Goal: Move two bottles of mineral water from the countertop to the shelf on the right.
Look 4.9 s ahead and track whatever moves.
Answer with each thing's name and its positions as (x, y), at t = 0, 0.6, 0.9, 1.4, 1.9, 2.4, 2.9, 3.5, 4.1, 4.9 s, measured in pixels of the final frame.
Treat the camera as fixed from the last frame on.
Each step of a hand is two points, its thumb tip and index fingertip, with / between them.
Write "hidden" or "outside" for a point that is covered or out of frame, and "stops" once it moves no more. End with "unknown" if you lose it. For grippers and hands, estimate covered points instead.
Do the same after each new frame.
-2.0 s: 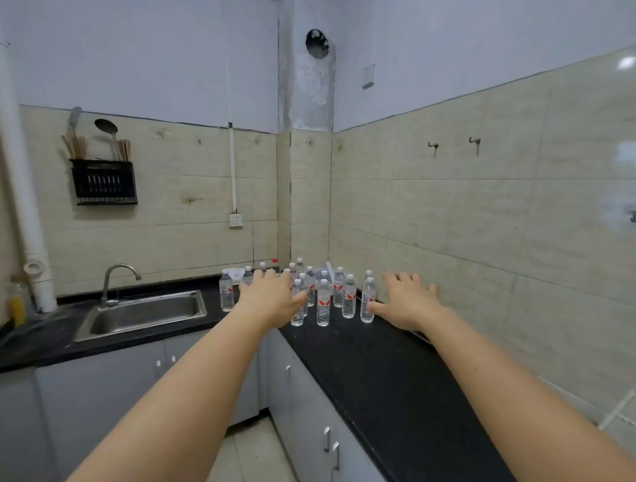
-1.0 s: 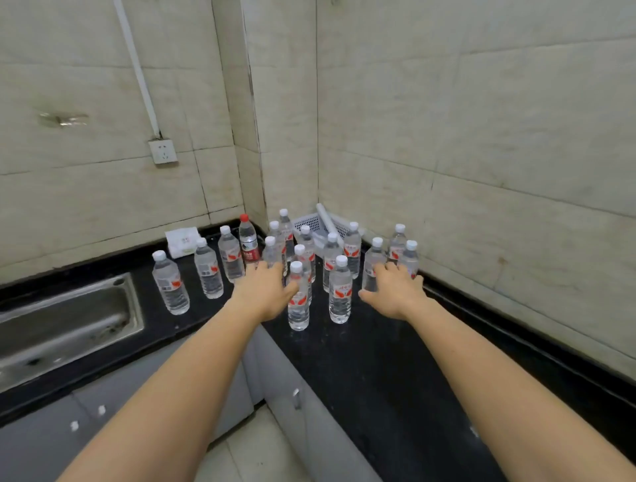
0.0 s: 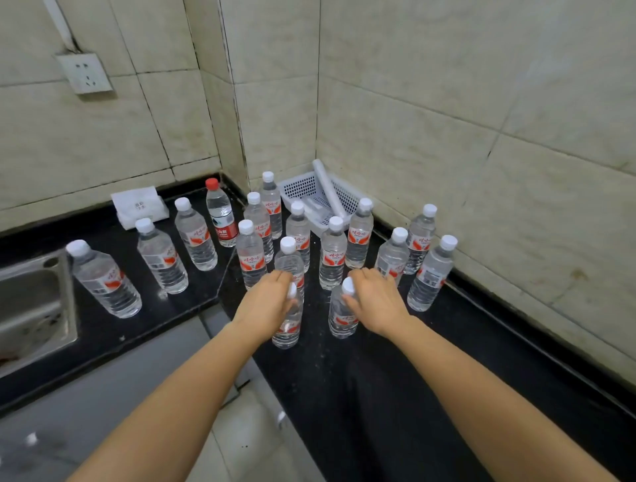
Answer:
white-capped water bottle: (287, 318) outside outside hidden hidden hidden hidden hidden hidden hidden
white-capped water bottle: (343, 310) outside outside hidden hidden hidden hidden hidden hidden hidden
left hand: (295, 295)/(290, 279) outside unknown
right hand: (345, 291)/(351, 277) outside unknown

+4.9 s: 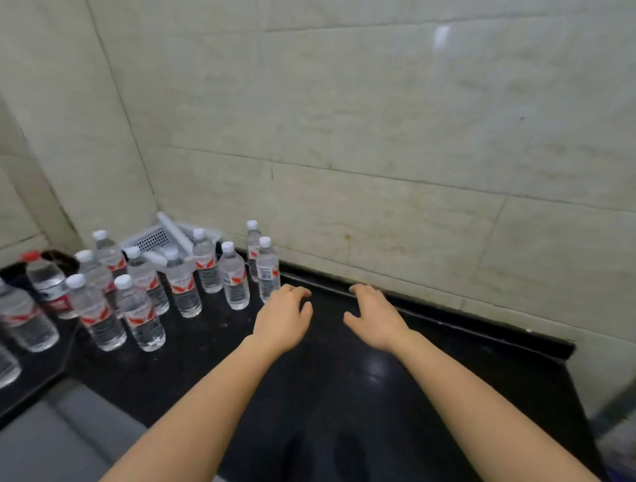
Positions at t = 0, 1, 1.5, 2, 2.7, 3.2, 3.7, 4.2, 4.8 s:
white-capped water bottle: (234, 276) (225, 266) (232, 268) (294, 329) outside outside outside outside outside
white-capped water bottle: (267, 270) (257, 267) (267, 276) (348, 345) outside outside outside outside outside
left hand: (309, 300)/(309, 290) (229, 249)/(228, 241) (238, 269)/(233, 262) (312, 308)/(305, 300) outside outside outside outside outside
right hand: (345, 312)/(352, 286) (267, 255)/(259, 231) (276, 268)/(282, 262) (346, 309)/(364, 307) outside outside outside outside outside

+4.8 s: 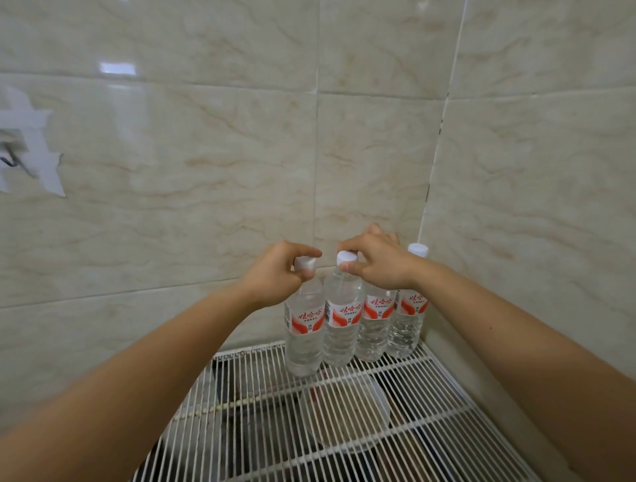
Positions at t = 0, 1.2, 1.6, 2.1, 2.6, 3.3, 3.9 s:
white-capped water bottle: (343, 311) (350, 291) stops
left hand: (314, 269)/(321, 249) (161, 324)/(169, 310) outside unknown
right hand: (340, 262)/(338, 263) (224, 296)/(226, 275) outside unknown

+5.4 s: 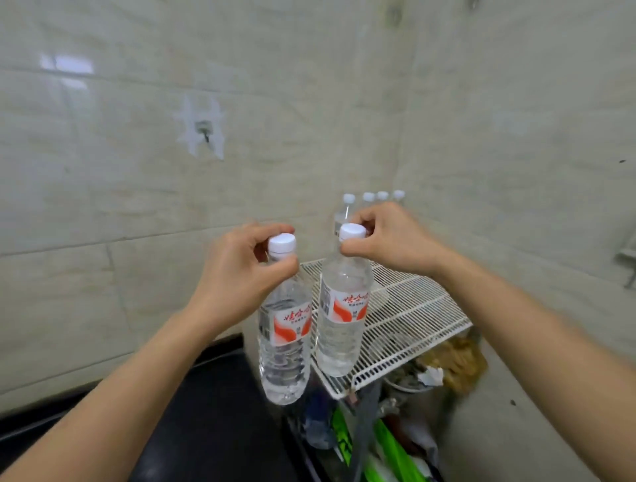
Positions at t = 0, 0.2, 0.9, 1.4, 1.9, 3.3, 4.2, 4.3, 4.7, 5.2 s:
white-capped water bottle: (284, 321) (339, 277) (407, 234) (402, 232) (401, 232) hidden hidden hidden hidden hidden
white-capped water bottle: (344, 302) (390, 270) (425, 234) (416, 233) (415, 233) hidden hidden hidden hidden hidden
left hand: (294, 258)/(298, 229) (351, 227)/(348, 199) (416, 207)/(415, 201) (411, 206)/(409, 199) (411, 206)/(406, 200) (117, 415)/(108, 398) outside outside outside outside
right hand: (342, 251)/(362, 253) (387, 222)/(404, 222) (425, 209)/(438, 204) (416, 209)/(424, 207) (415, 209)/(421, 208) (177, 375)/(175, 351) outside outside outside outside

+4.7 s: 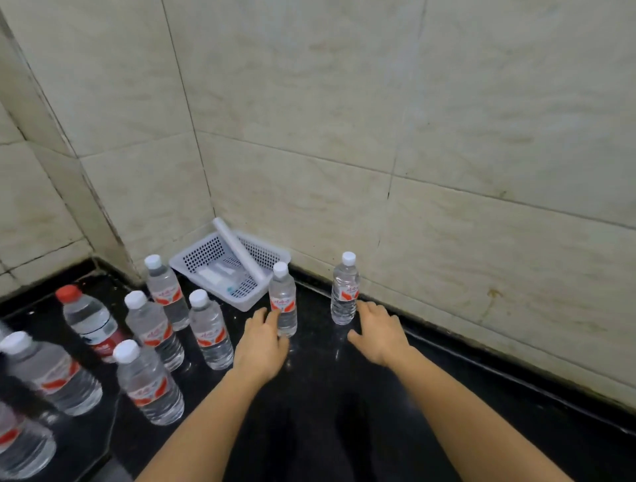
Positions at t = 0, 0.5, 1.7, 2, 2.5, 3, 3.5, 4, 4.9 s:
white-capped water bottle: (283, 299) (287, 303) outside outside hidden hidden hidden hidden hidden
white-capped water bottle: (345, 289) (341, 291) outside hidden hidden hidden hidden hidden hidden
left hand: (285, 331)/(276, 305) (286, 275)/(284, 256) outside unknown
right hand: (349, 330)/(357, 303) (343, 269)/(348, 247) outside unknown

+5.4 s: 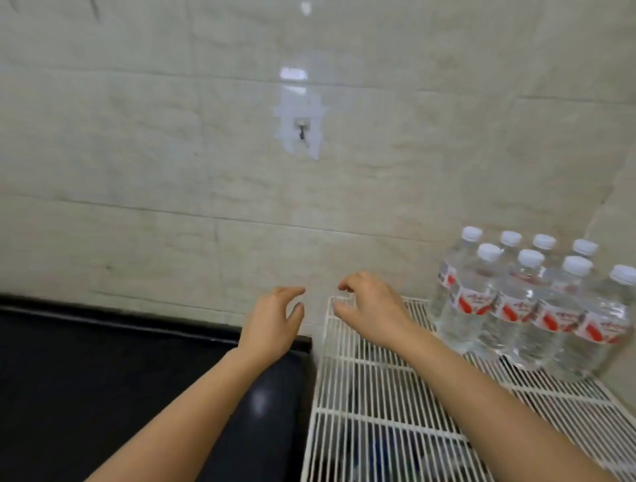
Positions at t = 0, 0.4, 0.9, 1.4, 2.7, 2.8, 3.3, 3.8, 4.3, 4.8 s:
white-capped water bottle: hidden outside outside outside outside outside outside outside (98, 437) (363, 368)
white-capped water bottle: outside outside outside outside outside outside outside outside outside (468, 422)
left hand: (303, 301)/(303, 284) outside/(2, 390) outside outside outside outside outside outside (33, 391)/(59, 347) (384, 315)/(411, 279)
right hand: (332, 301)/(338, 283) (61, 390)/(94, 357) outside outside outside outside outside outside (93, 421)/(124, 426) (480, 341)/(515, 359)

